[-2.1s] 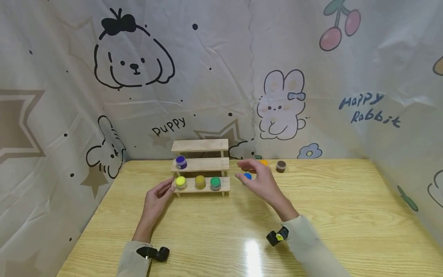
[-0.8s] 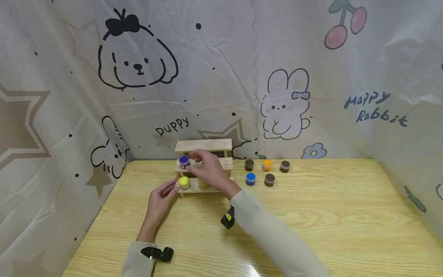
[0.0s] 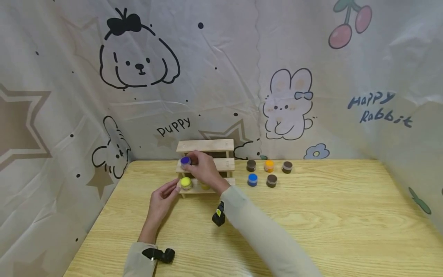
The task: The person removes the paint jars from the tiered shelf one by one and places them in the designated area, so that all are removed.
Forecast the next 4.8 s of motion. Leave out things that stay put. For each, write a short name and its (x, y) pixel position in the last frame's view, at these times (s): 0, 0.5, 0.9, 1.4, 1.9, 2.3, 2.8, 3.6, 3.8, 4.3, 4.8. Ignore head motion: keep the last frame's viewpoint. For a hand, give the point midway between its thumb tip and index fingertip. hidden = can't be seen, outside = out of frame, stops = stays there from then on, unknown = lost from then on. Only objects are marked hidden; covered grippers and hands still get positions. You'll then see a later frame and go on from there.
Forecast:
purple paint jar: (186, 162) (187, 164) (196, 163) (209, 164) (223, 166) (235, 168) (253, 168) (280, 168) (287, 168) (291, 176) (291, 181)
right hand: (186, 160) (188, 162) (196, 162) (209, 163) (223, 166) (234, 167) (252, 168) (279, 167) (284, 167) (290, 174) (290, 179)

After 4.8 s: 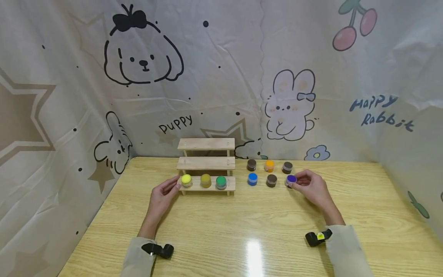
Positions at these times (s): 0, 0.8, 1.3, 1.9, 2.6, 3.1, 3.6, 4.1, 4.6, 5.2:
green paint jar: (221, 182) (221, 182) (221, 182) (221, 182) (221, 182) (221, 183) (222, 183) (223, 183) (230, 183) (243, 186)
right hand: (290, 179) (292, 174) (282, 172) (258, 176) (231, 177) (219, 178) (219, 180) (219, 181) (228, 179) (240, 182)

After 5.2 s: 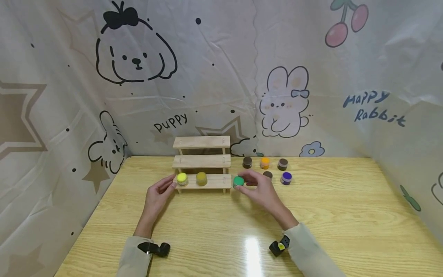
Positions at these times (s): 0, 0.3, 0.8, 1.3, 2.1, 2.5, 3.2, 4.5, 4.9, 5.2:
green paint jar: (238, 183) (245, 184) (249, 187) stops
right hand: (236, 180) (242, 182) (247, 186) (248, 188) (245, 179) (234, 178) (213, 176) (200, 176) stops

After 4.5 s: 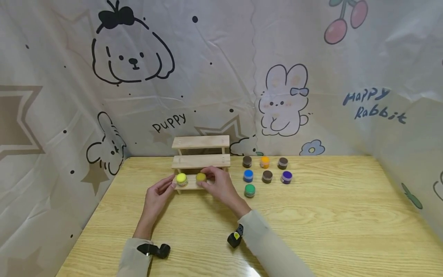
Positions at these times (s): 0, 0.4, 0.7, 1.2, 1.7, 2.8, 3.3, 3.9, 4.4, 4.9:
ochre paint jar: (201, 178) (202, 179) (204, 179) (211, 183) (223, 187) (259, 190) (267, 189) (270, 193) stops
right hand: (200, 177) (201, 177) (203, 178) (209, 181) (221, 185) (256, 187) (265, 186) (268, 189) (268, 190) (265, 182)

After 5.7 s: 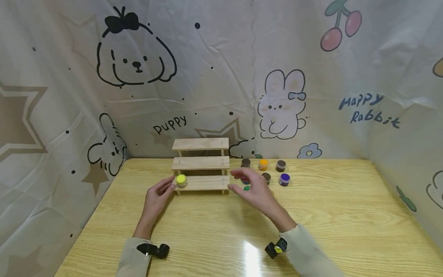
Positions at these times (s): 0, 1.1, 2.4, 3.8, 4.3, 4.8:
bright yellow paint jar: (181, 181) (181, 181) (200, 181) (260, 191) (281, 190) (288, 193)
right hand: (229, 178) (184, 178) (198, 180) (258, 189) (278, 188) (285, 189)

